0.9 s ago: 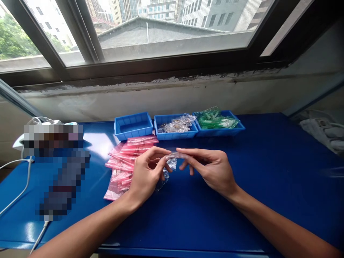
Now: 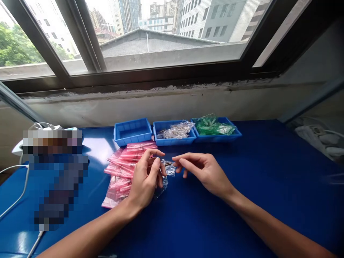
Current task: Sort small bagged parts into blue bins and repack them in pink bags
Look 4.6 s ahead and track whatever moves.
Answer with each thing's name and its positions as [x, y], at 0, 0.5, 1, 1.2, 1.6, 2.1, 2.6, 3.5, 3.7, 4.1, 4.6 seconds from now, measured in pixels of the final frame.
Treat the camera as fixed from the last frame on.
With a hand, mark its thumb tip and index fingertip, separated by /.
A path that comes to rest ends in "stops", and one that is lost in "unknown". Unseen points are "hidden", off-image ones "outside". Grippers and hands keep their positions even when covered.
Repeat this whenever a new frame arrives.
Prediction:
small clear bag of metal parts: [170, 169] [170, 166] [175, 161] [174, 162] [175, 162] [174, 164] [176, 163] [174, 163] [175, 164] [181, 146] hidden
left hand: [162, 156]/[164, 157] [163, 158]/[164, 159] [173, 164]/[170, 169] [172, 164]/[169, 169] [174, 165]/[169, 170] [173, 164]/[168, 170] [170, 165]/[172, 159] [172, 163]/[168, 170] [169, 163]/[168, 165] [165, 157]/[166, 162] [154, 153]/[157, 158]
right hand: [177, 159]/[170, 158] [175, 164]/[169, 165] [177, 161]/[173, 162] [176, 163]/[174, 167] [176, 165]/[173, 167] [176, 165]/[174, 168] [182, 165]/[174, 158] [179, 163]/[174, 164] [182, 163]/[174, 157] [185, 152]/[180, 150] [170, 186]/[159, 172]

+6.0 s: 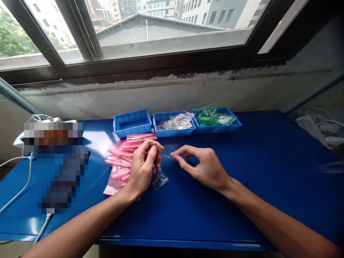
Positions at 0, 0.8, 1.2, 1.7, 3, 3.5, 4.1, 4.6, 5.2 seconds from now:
small clear bag of metal parts: [168, 156] [171, 152] [172, 153] [175, 152] [174, 150] [172, 154] hidden hidden hidden
small clear bag of metal parts: [160, 181] [160, 181] [160, 181] [160, 181] [160, 181] [160, 181] [160, 181] [165, 166] [172, 152]
left hand: [160, 145]/[162, 150] [170, 153]/[168, 157] [172, 153]/[168, 158] [167, 154]/[170, 150] [168, 151]/[169, 147] [169, 150]/[166, 156] [153, 142]/[156, 145] [157, 143]/[160, 152] [170, 151]/[167, 158]
right hand: [175, 157]/[173, 161] [175, 152]/[177, 155] [176, 154]/[175, 157] [182, 154]/[177, 150] [181, 153]/[176, 148] [175, 153]/[173, 156] [168, 181]/[158, 168] [170, 167]/[167, 171] [174, 155]/[174, 159]

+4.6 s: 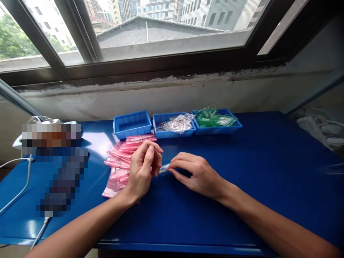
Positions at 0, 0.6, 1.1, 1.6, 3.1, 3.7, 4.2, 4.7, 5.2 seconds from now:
small clear bag of metal parts: [164, 168] [172, 154] [171, 154] [172, 150] [173, 154] hidden hidden hidden hidden
small clear bag of metal parts: hidden hidden hidden hidden hidden hidden [163, 166] [175, 153] [172, 153]
left hand: [156, 144]/[160, 154] [170, 153]/[167, 159] [170, 154]/[166, 161] [167, 154]/[172, 148] [167, 151]/[167, 157] [148, 141]/[151, 143] [151, 142]/[154, 143] [163, 148]/[163, 147] [169, 153]/[168, 157]
right hand: [170, 168]/[167, 173] [174, 157]/[175, 160] [174, 156]/[172, 158] [180, 156]/[174, 146] [175, 155]/[175, 162] [172, 157]/[165, 154] [168, 177]/[165, 165] [175, 155]/[171, 159] [174, 155]/[173, 159]

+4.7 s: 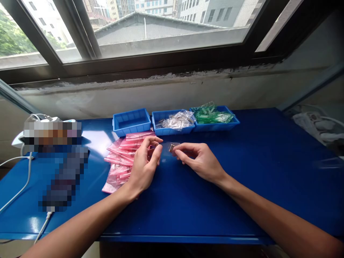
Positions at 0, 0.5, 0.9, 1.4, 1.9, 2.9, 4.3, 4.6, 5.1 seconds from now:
pink zip bag of parts: hidden hidden hidden hidden hidden hidden [164, 139] [169, 145] [170, 145]
left hand: [162, 145]/[163, 144] [168, 149]/[167, 153] [169, 149]/[167, 153] [164, 150]/[165, 146] [170, 150]/[164, 159] [165, 148]/[165, 152] [162, 132]/[158, 136] [169, 141]/[162, 148] [167, 142]/[165, 151]
right hand: [174, 152]/[170, 155] [173, 151]/[172, 155] [175, 151]/[171, 152] [178, 152]/[171, 143] [175, 150]/[175, 158] [183, 136]/[176, 132] [175, 147]/[171, 144] [177, 144]/[178, 152] [177, 145]/[177, 152]

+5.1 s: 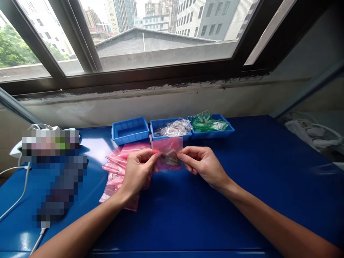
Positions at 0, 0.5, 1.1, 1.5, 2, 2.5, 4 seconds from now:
pink zip bag of parts: [168, 154] [171, 153] [171, 156] [172, 156] [169, 156] [130, 125] [134, 131]
left hand: [165, 152]/[163, 160] [156, 156]/[166, 149] [165, 153]/[158, 163] [159, 153]/[162, 153] [158, 148]/[157, 156] [124, 119]/[128, 121] [143, 140]/[144, 145]
right hand: [175, 154]/[175, 160] [182, 154]/[176, 145] [177, 152]/[182, 163] [177, 153]/[174, 151] [177, 155]/[184, 172] [177, 156]/[179, 171] [175, 160]/[173, 164]

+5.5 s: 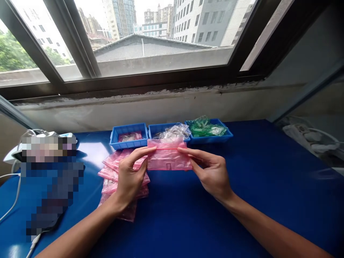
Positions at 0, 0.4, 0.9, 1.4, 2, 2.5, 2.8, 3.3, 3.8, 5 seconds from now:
pink zip bag of parts: [168, 155] [169, 157] [168, 156] [167, 160] [123, 132] [123, 136] stops
pink zip bag of parts: hidden hidden hidden hidden [135, 158] [135, 158] [135, 159] [160, 173] [170, 158] [169, 157]
left hand: [149, 158]/[156, 149] [153, 157]/[154, 164] [155, 156]/[156, 162] [155, 156]/[157, 161] [121, 130]/[116, 121] [135, 154]/[140, 151] [140, 164]/[143, 157] [155, 156]/[159, 160] [161, 154]/[155, 168] [149, 160]/[158, 148]
right hand: [184, 157]/[177, 149] [180, 156]/[178, 161] [181, 153]/[178, 161] [181, 154]/[181, 168] [177, 160]/[174, 172] [172, 167]/[171, 178] [167, 176]/[168, 188] [171, 165]/[166, 157] [176, 156]/[177, 166] [182, 158]/[177, 151]

